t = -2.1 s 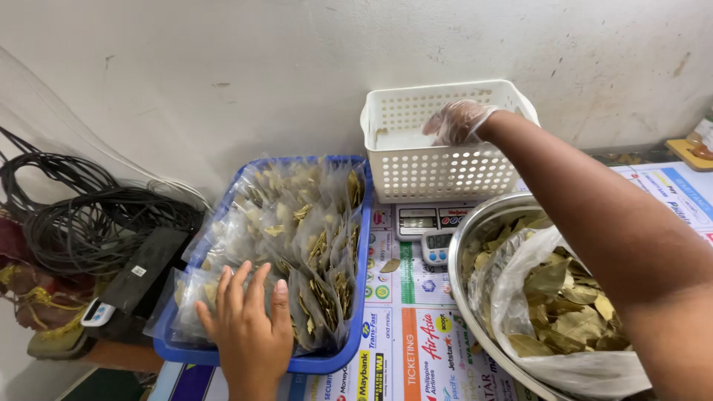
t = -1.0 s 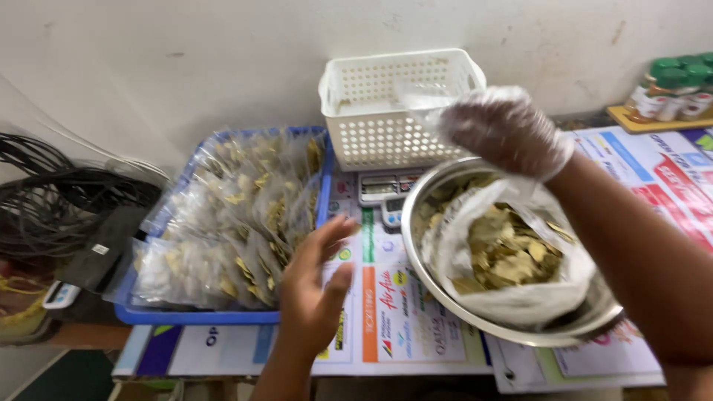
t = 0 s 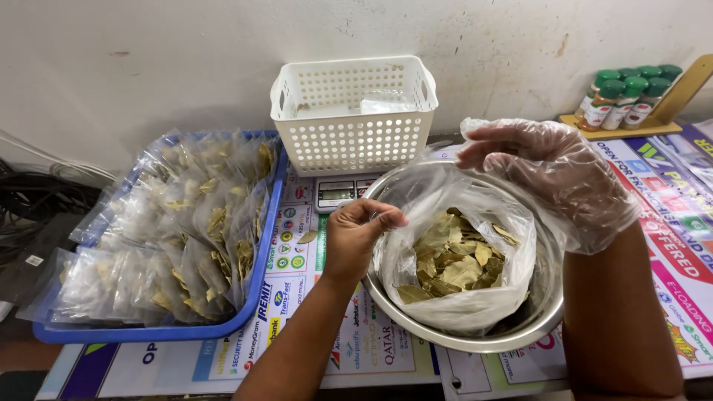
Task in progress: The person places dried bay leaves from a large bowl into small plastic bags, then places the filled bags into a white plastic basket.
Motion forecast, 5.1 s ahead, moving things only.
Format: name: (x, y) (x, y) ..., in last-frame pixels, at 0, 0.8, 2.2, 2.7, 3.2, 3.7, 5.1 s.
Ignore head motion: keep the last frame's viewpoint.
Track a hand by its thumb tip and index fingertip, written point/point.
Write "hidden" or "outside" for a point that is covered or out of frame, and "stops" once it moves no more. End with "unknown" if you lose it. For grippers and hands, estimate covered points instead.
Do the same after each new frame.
small clear plastic bag: (418, 192) (414, 198) (408, 202) (416, 203) (421, 200) (424, 207) (430, 218)
handful of dried bay leaves: hidden hidden (465, 262) (462, 241) (488, 206) (498, 177) (474, 210)
left hand: (401, 216)/(395, 217) (378, 203)/(403, 199) (420, 224)/(373, 162) (427, 226)/(388, 164) (431, 234)/(401, 171) (430, 246)/(406, 175) (432, 251)/(421, 183)
right hand: (492, 165)/(465, 138) (474, 191)/(453, 142) (457, 286)/(461, 249) (467, 255)/(469, 234) (501, 211)/(491, 211) (518, 183)/(507, 168) (481, 218)/(468, 212)

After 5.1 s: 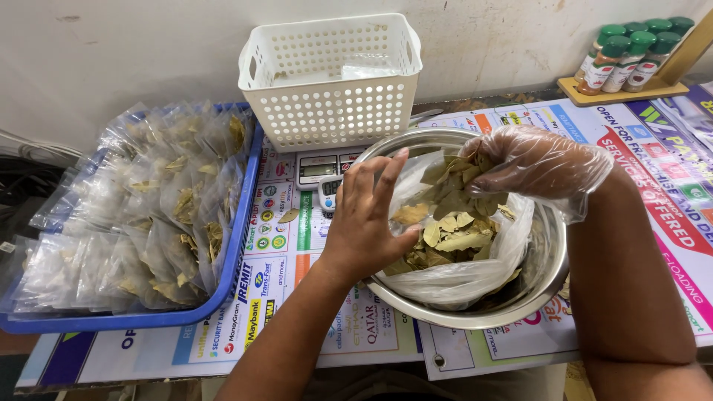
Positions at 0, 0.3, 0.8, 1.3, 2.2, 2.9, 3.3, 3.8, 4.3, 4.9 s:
small clear plastic bag: (414, 192) (416, 194) (413, 192) (421, 192) (421, 192) (411, 190) (397, 180) (395, 180) (408, 189) (416, 198)
handful of dried bay leaves: (462, 182) (456, 176) (462, 179) (444, 180) (425, 197) (411, 192) (397, 182) (395, 182) (406, 189) hidden
handful of dried bay leaves: hidden hidden hidden hidden hidden hidden hidden (448, 237) (507, 161) (436, 178)
left hand: (417, 227)/(404, 154) (418, 226)/(406, 156) (414, 227)/(399, 151) (408, 230)/(404, 152) (406, 236)/(405, 151) (417, 232)/(391, 148) (409, 224)/(379, 142) (407, 223)/(379, 142) (413, 228)/(390, 145) (414, 241)/(405, 150)
right hand: (470, 190)/(456, 184) (461, 168)/(453, 153) (480, 177)/(462, 159) (447, 167)/(431, 161) (441, 172)/(430, 166) (458, 167)/(452, 165) (480, 250)/(462, 238) (472, 263)/(448, 249) (515, 166)/(499, 155) (435, 178)/(425, 159)

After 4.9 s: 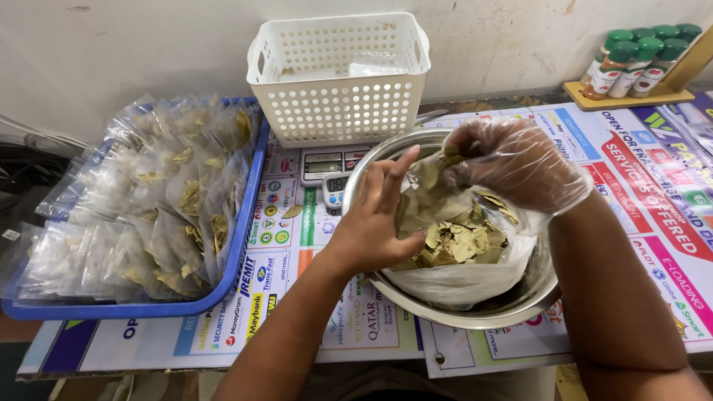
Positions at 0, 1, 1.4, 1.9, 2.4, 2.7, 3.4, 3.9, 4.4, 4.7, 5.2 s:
small clear plastic bag: (423, 195) (424, 189) (424, 189) (407, 183) (403, 175) (404, 177) (418, 190) stops
handful of dried bay leaves: hidden hidden hidden hidden (451, 224) (453, 222) (510, 141) (514, 152) (506, 155) (473, 174) (444, 178)
left hand: (419, 237)/(413, 147) (426, 228)/(406, 146) (424, 228)/(404, 146) (419, 216)/(392, 144) (410, 210)/(368, 135) (413, 213)/(373, 137) (421, 228)/(399, 147) (419, 226)/(399, 148) (418, 227)/(404, 150) (419, 227)/(407, 151) (415, 228)/(403, 144)
right hand: (443, 175)/(433, 157) (462, 141)/(460, 136) (455, 174)/(440, 172) (456, 244)/(457, 250) (450, 223)/(446, 208) (445, 228)/(455, 210) (519, 155)/(503, 139) (522, 167)/(505, 149) (522, 168)/(503, 157) (487, 184)/(463, 173) (447, 178)/(432, 165)

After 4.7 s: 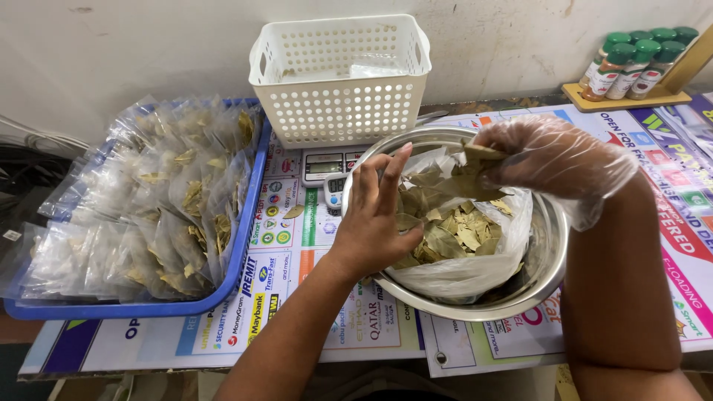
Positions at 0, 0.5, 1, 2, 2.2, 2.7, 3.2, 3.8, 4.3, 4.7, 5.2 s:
handful of dried bay leaves: (474, 173) (445, 177) (437, 182) hidden hidden hidden hidden hidden hidden hidden hidden
left hand: (420, 225)/(409, 150) (416, 226)/(405, 143) (420, 228)/(409, 145) (416, 238)/(413, 180) (410, 223)/(423, 172) (413, 207)/(416, 172) (420, 216)/(430, 192) (423, 223)/(427, 185) (417, 213)/(422, 183) (417, 215)/(420, 182) (387, 213)/(372, 157)
right hand: (487, 183)/(463, 172) (448, 176)/(433, 164) (436, 184)/(423, 175) (468, 209)/(437, 179) (447, 170)/(447, 175) (461, 180)/(472, 175) (472, 209)/(464, 213) (484, 141)/(488, 129) (463, 167)/(459, 143) (466, 167)/(451, 158) (459, 196)/(444, 187)

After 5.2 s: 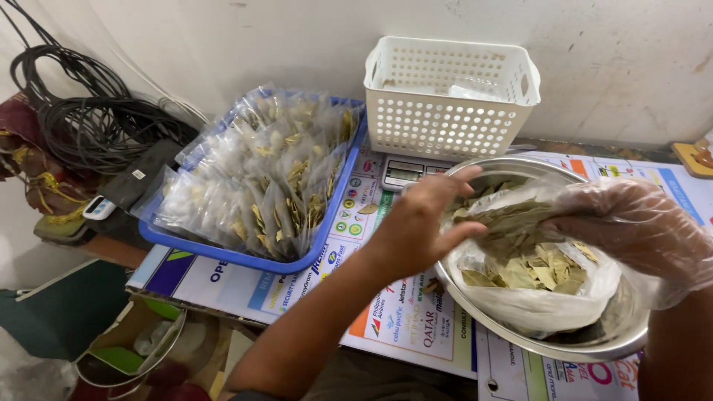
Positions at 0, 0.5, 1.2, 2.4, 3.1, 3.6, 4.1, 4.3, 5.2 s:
small clear plastic bag: (515, 223) (465, 172) (323, 183) hidden hidden hidden hidden hidden hidden
small clear plastic bag: hidden hidden hidden hidden (405, 88) (404, 87) (468, 64) (468, 128) hidden
left hand: (482, 228)/(480, 173) (317, 191)/(335, 189) (296, 185)/(312, 176) (340, 201)/(345, 172) (321, 198)/(333, 182) (323, 200)/(333, 183) (337, 202)/(345, 188) (407, 200)/(405, 153) (401, 76)/(398, 70)
right hand: (551, 230)/(535, 218) (504, 155)/(485, 144) (341, 157)/(346, 167) (445, 78)/(445, 72) (386, 89)/(396, 85) (395, 92)/(398, 88) (475, 57)/(463, 51) (513, 99)/(496, 110) outside

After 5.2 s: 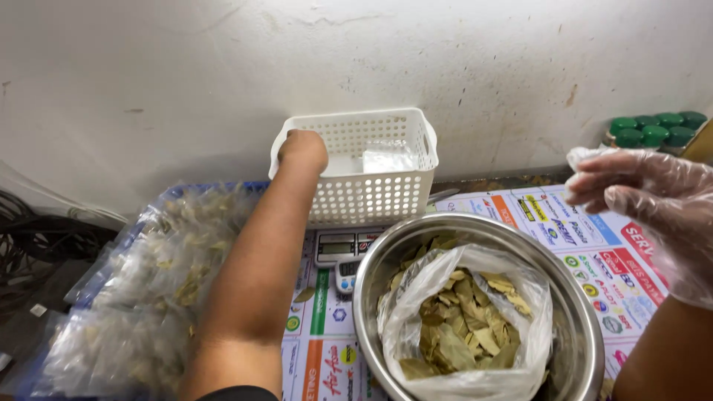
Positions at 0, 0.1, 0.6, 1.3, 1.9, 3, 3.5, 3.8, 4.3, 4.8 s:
small clear plastic bag: hidden hidden hidden hidden hidden (426, 283) (430, 287) (428, 288) (419, 287) (399, 273)
left hand: (314, 152)/(312, 145) (325, 145)/(322, 133) (369, 155)/(363, 153) (333, 119)/(337, 123) (323, 120)/(328, 120) (406, 294)/(401, 302) (415, 303)/(416, 305) (409, 293)/(408, 282) (454, 330)/(387, 255) (417, 294)/(374, 229)
right hand: (611, 194)/(583, 164) (612, 190)/(587, 163) (603, 193)/(575, 164) (609, 223)/(581, 193) (566, 231)/(539, 191) (488, 253)/(466, 238) (465, 289)/(456, 285) (476, 287)/(439, 266) (471, 280)/(440, 284) (502, 253)/(492, 256)

